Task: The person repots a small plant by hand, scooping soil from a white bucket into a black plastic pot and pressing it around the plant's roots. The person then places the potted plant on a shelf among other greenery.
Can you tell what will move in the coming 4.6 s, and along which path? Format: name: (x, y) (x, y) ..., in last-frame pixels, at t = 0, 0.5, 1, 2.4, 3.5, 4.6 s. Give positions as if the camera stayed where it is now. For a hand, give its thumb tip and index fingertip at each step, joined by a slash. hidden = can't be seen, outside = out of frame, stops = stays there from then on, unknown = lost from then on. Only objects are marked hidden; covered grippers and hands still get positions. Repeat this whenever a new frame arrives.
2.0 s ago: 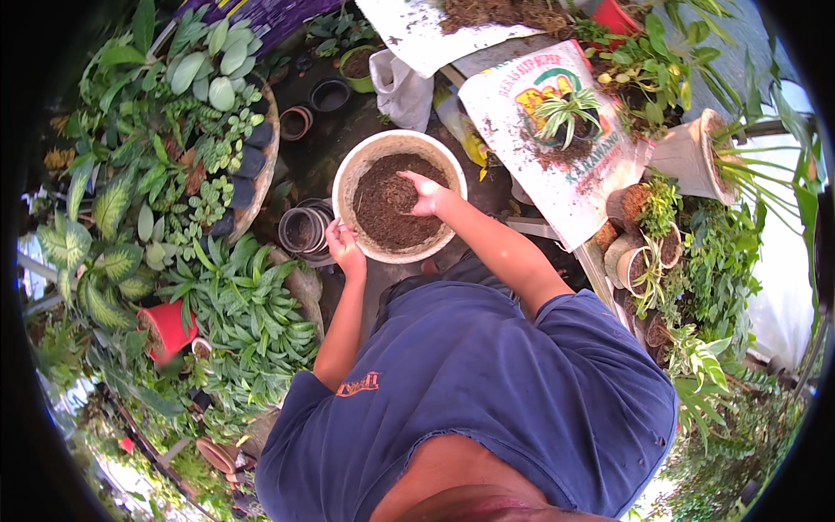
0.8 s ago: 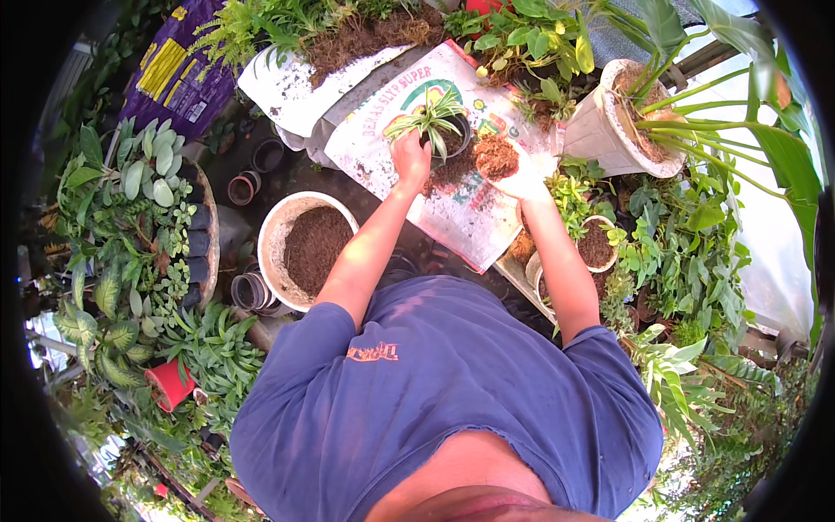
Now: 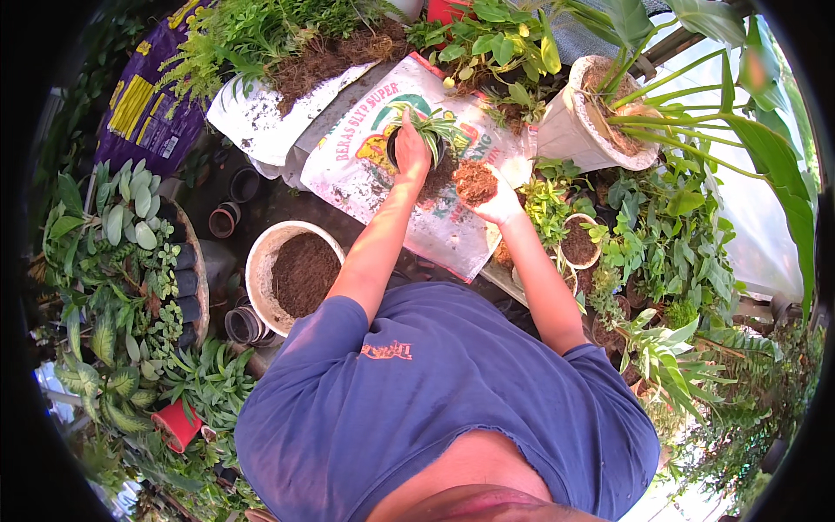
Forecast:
left hand: (419, 135)/(407, 112) (423, 132)/(413, 99) (424, 120)/(414, 103) (418, 140)/(419, 131) (422, 139)/(417, 126) (429, 142)/(424, 129)
right hand: (484, 165)/(467, 163) (480, 170)/(464, 169) (471, 157)/(453, 157) (464, 143)/(451, 142) (428, 133)/(425, 131) (431, 167)/(431, 168)

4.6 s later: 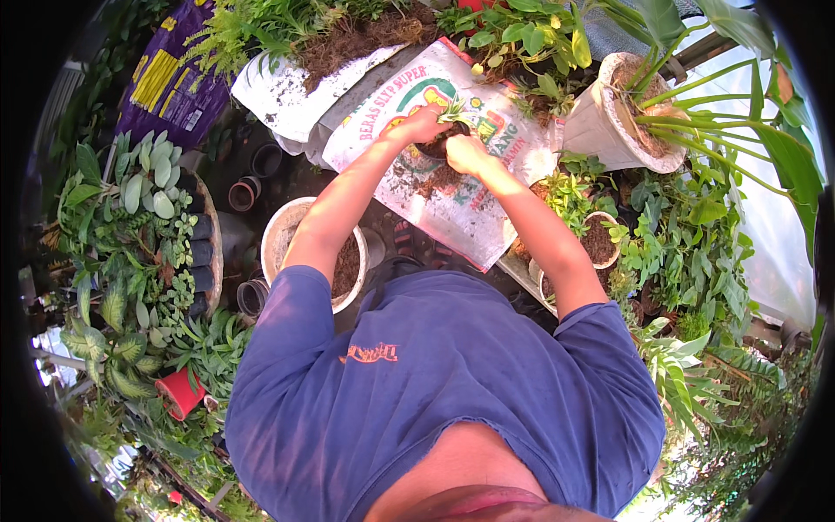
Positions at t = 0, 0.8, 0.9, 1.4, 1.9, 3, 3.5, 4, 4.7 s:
small striped-leaf plant in black pot: (449, 119) (460, 127) (460, 125) (456, 123) (458, 122) (462, 119) (463, 121) (463, 129) (465, 128)
right hand: (455, 151)/(454, 153) (347, 244)/(341, 230) (328, 255)/(321, 238) (325, 260)/(321, 244) (326, 257)/(323, 239) (355, 272)/(357, 260) (327, 266)/(326, 263) (341, 243)/(336, 248) (490, 150)/(476, 155)

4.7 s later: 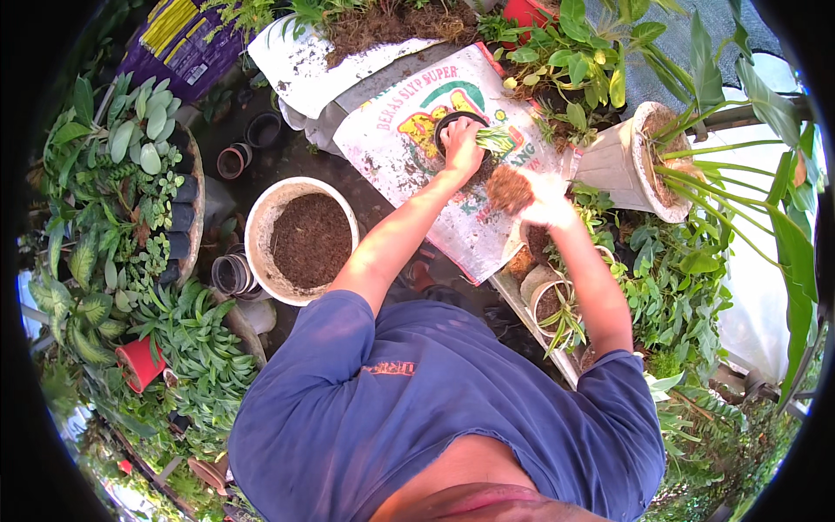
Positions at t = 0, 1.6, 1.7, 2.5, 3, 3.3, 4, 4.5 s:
small striped-leaf plant in black pot: (489, 140) (457, 147) (458, 147) (456, 147) (466, 142) (465, 140) (473, 150) (480, 152)
left hand: (479, 142)/(485, 130) (487, 156)/(492, 143) (488, 159)/(493, 146) (489, 161)/(495, 142) (483, 154)/(494, 138) (484, 152)/(495, 138) (485, 157)/(493, 141) (477, 153)/(481, 139)
right hand: (514, 169)/(499, 170) (456, 134)/(449, 133) (456, 137)/(448, 136) (463, 137)/(453, 136) (470, 120)/(466, 120) (472, 126)/(465, 126) (453, 136)/(448, 135) (455, 119)/(459, 123)

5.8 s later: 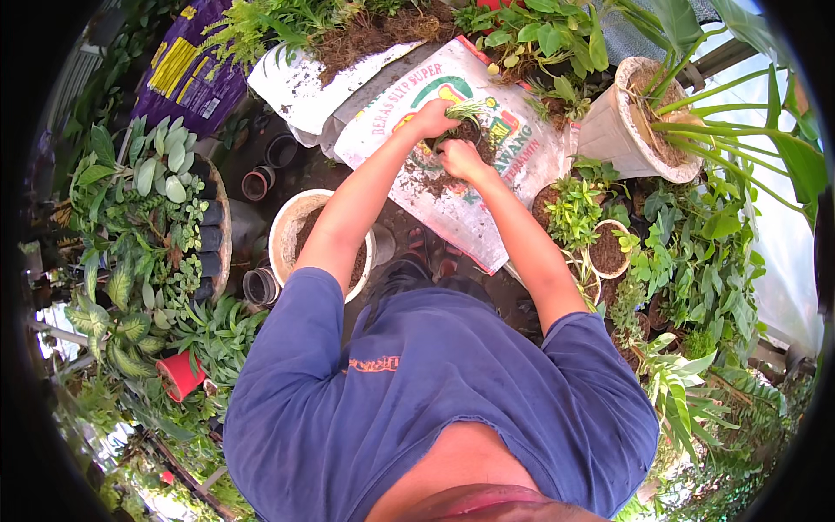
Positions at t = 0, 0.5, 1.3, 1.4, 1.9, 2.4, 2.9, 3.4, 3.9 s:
small striped-leaf plant in black pot: (463, 115) (452, 130) (452, 130) (452, 130) (452, 130) (452, 130) (452, 130) (468, 139) (465, 131)
left hand: (458, 124)/(456, 109) (386, 166)/(375, 148) (310, 294)/(289, 288) (310, 294)/(289, 289) (297, 292)/(290, 287) (282, 290)/(280, 284) (279, 245)/(277, 239) (448, 139)/(481, 125) (463, 135)/(462, 123)
right hand: (446, 155)/(442, 153) (418, 213)/(413, 211) (353, 264)/(356, 241) (352, 266)/(355, 244) (340, 245)/(341, 247) (328, 261)/(334, 252) (345, 210)/(337, 215) (477, 185)/(460, 186) (499, 175)/(483, 174)

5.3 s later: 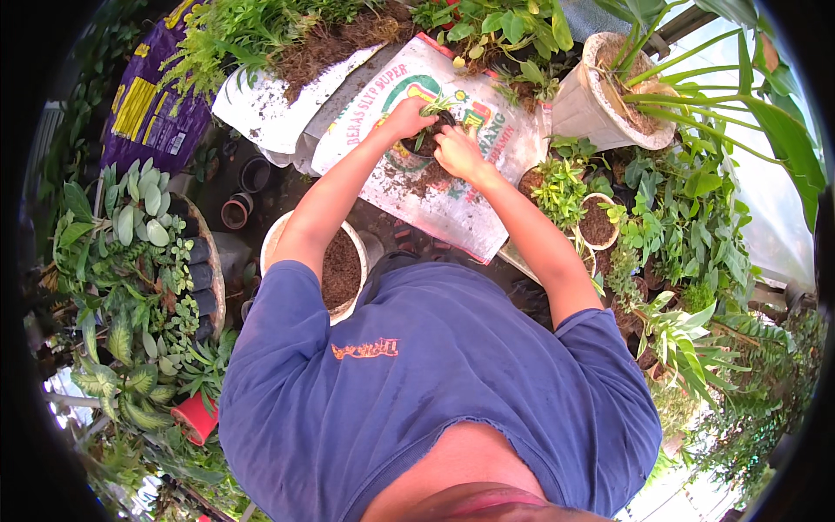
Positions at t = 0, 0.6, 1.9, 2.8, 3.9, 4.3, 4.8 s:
small striped-leaf plant in black pot: (437, 115) (438, 111) (434, 116) (435, 116) (425, 129) stops
left hand: (438, 120)/(432, 109) (438, 121)/(433, 110) (439, 120)/(434, 110) (440, 118)/(437, 106) (297, 305)/(287, 307) (306, 304)/(298, 302) (308, 306)/(300, 304)
right hand: (443, 149)/(441, 143) (443, 149)/(438, 145) (454, 148)/(446, 146) (454, 140)/(445, 133) (321, 236)/(332, 239) (339, 277)/(337, 258) (323, 298)/(317, 281)

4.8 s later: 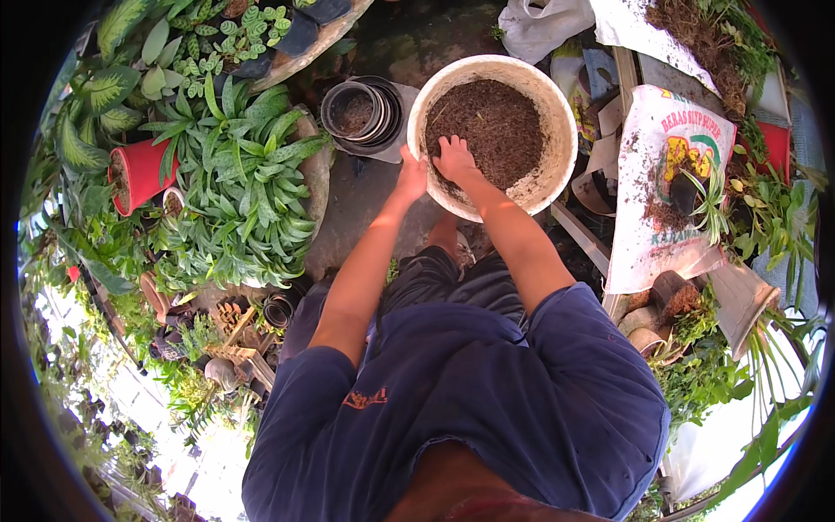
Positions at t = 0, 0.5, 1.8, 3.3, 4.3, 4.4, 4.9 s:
small striped-leaf plant in black pot: (703, 200) (703, 200) (703, 200) (704, 219) (701, 199) stops
left hand: (423, 157)/(410, 144) (425, 159)/(411, 144) (566, 171)/(572, 165) (699, 230)/(712, 225) (694, 236)/(707, 234) stops
right hand: (435, 160)/(443, 136) (444, 167)/(451, 151) (642, 178)/(631, 173) (717, 165)/(705, 162) (696, 186)/(689, 175) (700, 179)/(693, 166) (701, 178)/(695, 164)

